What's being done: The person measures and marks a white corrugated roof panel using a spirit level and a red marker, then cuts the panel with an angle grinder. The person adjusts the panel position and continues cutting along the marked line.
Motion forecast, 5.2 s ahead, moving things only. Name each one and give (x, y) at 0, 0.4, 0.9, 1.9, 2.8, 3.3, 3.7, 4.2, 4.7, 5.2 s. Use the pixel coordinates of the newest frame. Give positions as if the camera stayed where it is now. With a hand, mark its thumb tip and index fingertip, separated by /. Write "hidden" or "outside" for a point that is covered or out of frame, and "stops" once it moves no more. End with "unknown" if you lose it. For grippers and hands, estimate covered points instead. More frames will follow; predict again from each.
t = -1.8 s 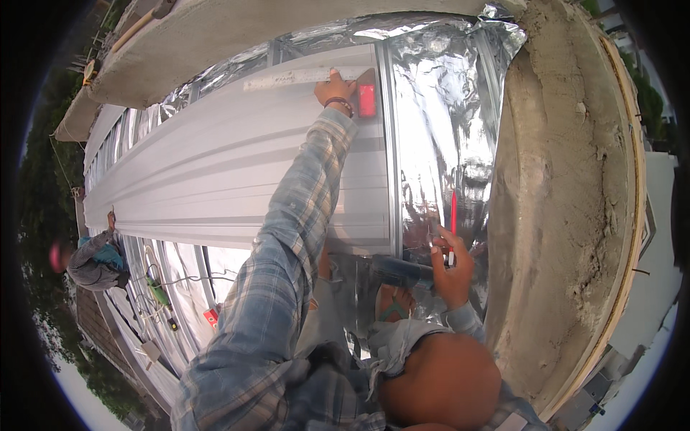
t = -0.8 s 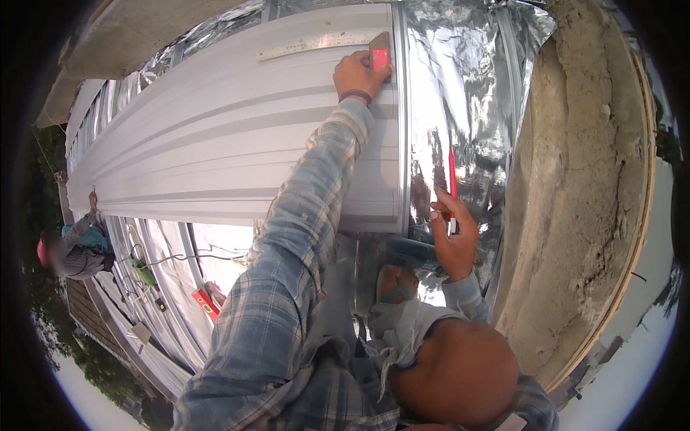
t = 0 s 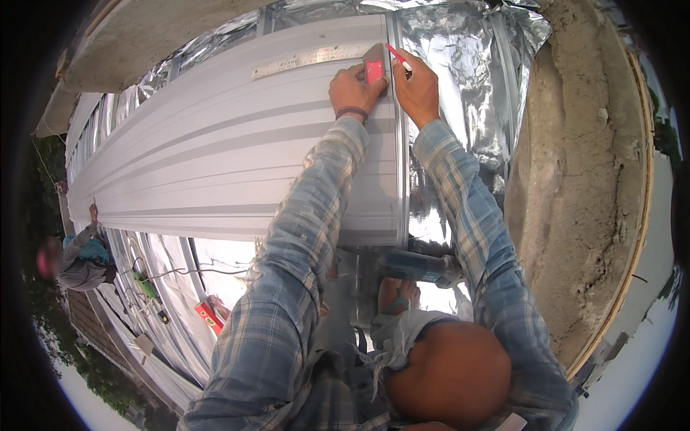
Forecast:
try square with red handle: (346, 52) (345, 53) (346, 52) (346, 56) (346, 51) (348, 50) (341, 51) (348, 138) stops
red marker: (399, 57) (395, 56) (403, 52) (399, 60) (401, 72) (403, 99) (512, 175) (478, 251) (453, 251) (435, 206)
left hand: (387, 81)/(366, 69) (389, 80)/(366, 68) (388, 80)/(366, 69) (389, 84)/(367, 75) (387, 80)/(367, 70) (384, 80)/(368, 69) (383, 72)/(359, 66) (385, 175)/(358, 156) (396, 171)/(369, 155) (396, 172)/(366, 153)
right hand: (396, 61)/(398, 50) (395, 59)/(395, 48) (401, 57)/(402, 47) (398, 64)/(396, 51) (402, 77)/(399, 66) (406, 99)/(402, 93) (513, 205)/(505, 182) (468, 267)/(470, 243) (444, 265)/(448, 240) (434, 218)/(435, 194)

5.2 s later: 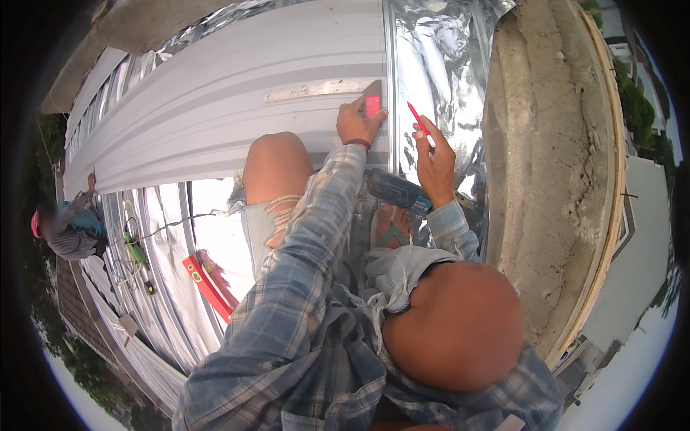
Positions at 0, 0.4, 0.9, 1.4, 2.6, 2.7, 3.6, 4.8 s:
red marker: (422, 125) (397, 95) (412, 101) stops
left hand: (388, 114)/(363, 101) (382, 112)/(362, 100) (372, 112)/(362, 95) (381, 108)/(373, 88) (376, 104)/(368, 83) (377, 104)/(369, 83) (380, 105)/(373, 84) (386, 105)/(371, 82)
right hand: (421, 133)/(421, 118) (396, 102)/(398, 88) (411, 107)/(415, 96) (409, 108)/(412, 96) (410, 109)/(411, 99) (409, 110)/(410, 99) (409, 105)/(413, 93) (412, 106)/(413, 95)

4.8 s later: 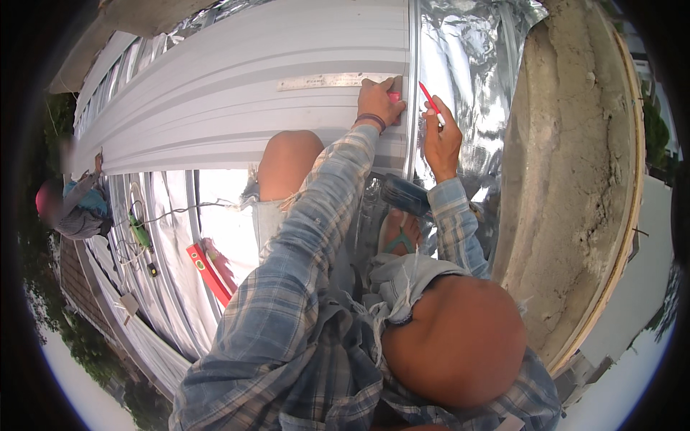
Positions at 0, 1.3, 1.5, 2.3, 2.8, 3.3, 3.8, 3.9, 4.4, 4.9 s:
red marker: (431, 102) (443, 108) (419, 91) (410, 88) (412, 89) (418, 98) (414, 95) (415, 93) (414, 106) (414, 115)
left hand: (404, 106)/(390, 79) (377, 86)/(327, 75) (375, 86)/(323, 81) (390, 77)/(329, 78) stops
right hand: (432, 111)/(434, 98) (435, 113)/(431, 103) (398, 113)/(406, 102) (384, 120)/(395, 101) (384, 119)/(397, 97) (415, 103)/(418, 90) (412, 103)/(413, 89) (413, 102)/(414, 87) (414, 112)/(413, 100) (414, 121)/(413, 110)

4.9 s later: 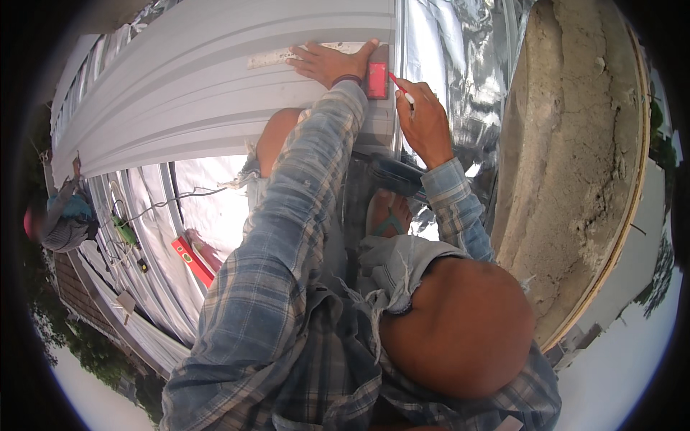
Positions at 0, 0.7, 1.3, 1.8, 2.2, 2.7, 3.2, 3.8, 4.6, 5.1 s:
try square with red handle: (349, 50) (348, 53) (175, 177) (215, 236) (232, 288) stops
red marker: (401, 88) (461, 134) (580, 191) (574, 188) (587, 202) (578, 189) (487, 180) (474, 168) hidden hidden
white marker cap: hidden hidden hidden hidden hidden (449, 230) (409, 127) (445, 143) hidden hidden
left hand: (375, 42)/(305, 44) (382, 55)/(324, 45) (212, 170)/(193, 163) (244, 223)/(226, 221) (216, 177)/(209, 173) (455, 274)/(493, 150) (393, 112)/(415, 113) (458, 160)/(454, 128) unknown
right hand: (401, 95)/(400, 83) (460, 145)/(464, 129) (593, 190)/(586, 168) (580, 180)/(579, 160) (602, 200)/(595, 185) (583, 208)/(581, 196) (491, 185)/(491, 172) (487, 168)/(470, 147) unknown

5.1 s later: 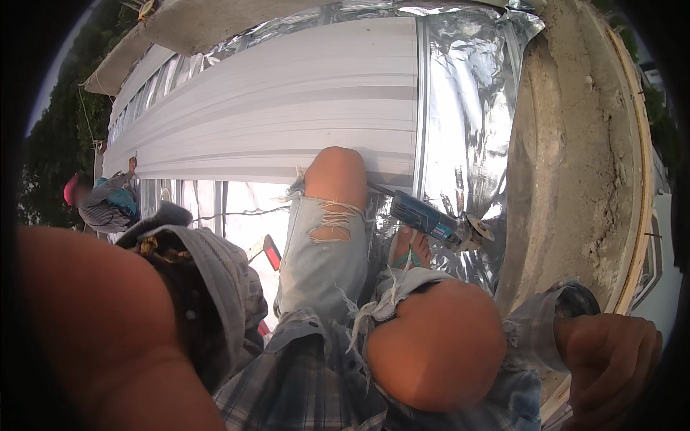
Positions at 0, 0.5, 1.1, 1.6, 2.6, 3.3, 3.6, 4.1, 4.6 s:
blue angle grinder: (437, 224) (437, 224) (444, 228) (394, 152) (334, 165) (333, 169) (327, 168) (328, 169) (366, 172)
white corrugated roof panel: (270, 109) (270, 109) (270, 109) (270, 109) (272, 113) (276, 129) (278, 115) (276, 118) (295, 121)

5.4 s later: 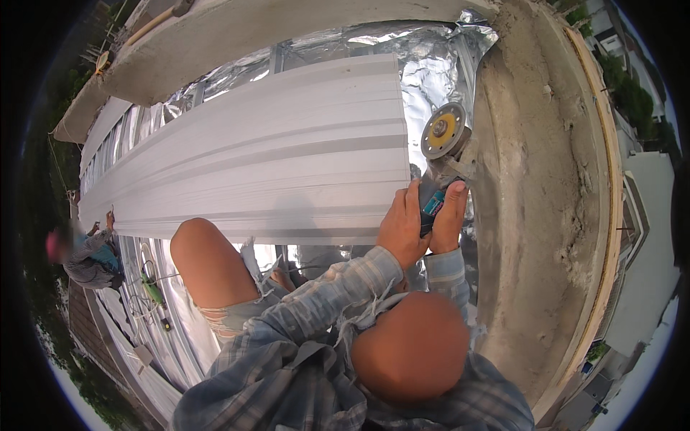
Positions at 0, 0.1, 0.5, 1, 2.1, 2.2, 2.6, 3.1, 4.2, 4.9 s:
blue angle grinder: (437, 181) (438, 174) (431, 153) (446, 153) (429, 156) (444, 162) (434, 180) (429, 189) stops
left hand: (432, 229)/(414, 177) (435, 222)/(418, 171) (433, 207)/(410, 155) (432, 224)/(421, 164) (444, 247)/(435, 202) (428, 238)/(414, 197) (415, 246)/(400, 205) (414, 249)/(403, 208) stops
right hand: (460, 181)/(449, 171) (470, 172)/(448, 166) (446, 153)/(440, 145) (447, 143)/(434, 145) (444, 144)/(440, 148) (454, 150)/(448, 155) (453, 167)/(439, 168) (437, 169)/(441, 169) (435, 176)/(448, 169) (435, 176)/(448, 171)

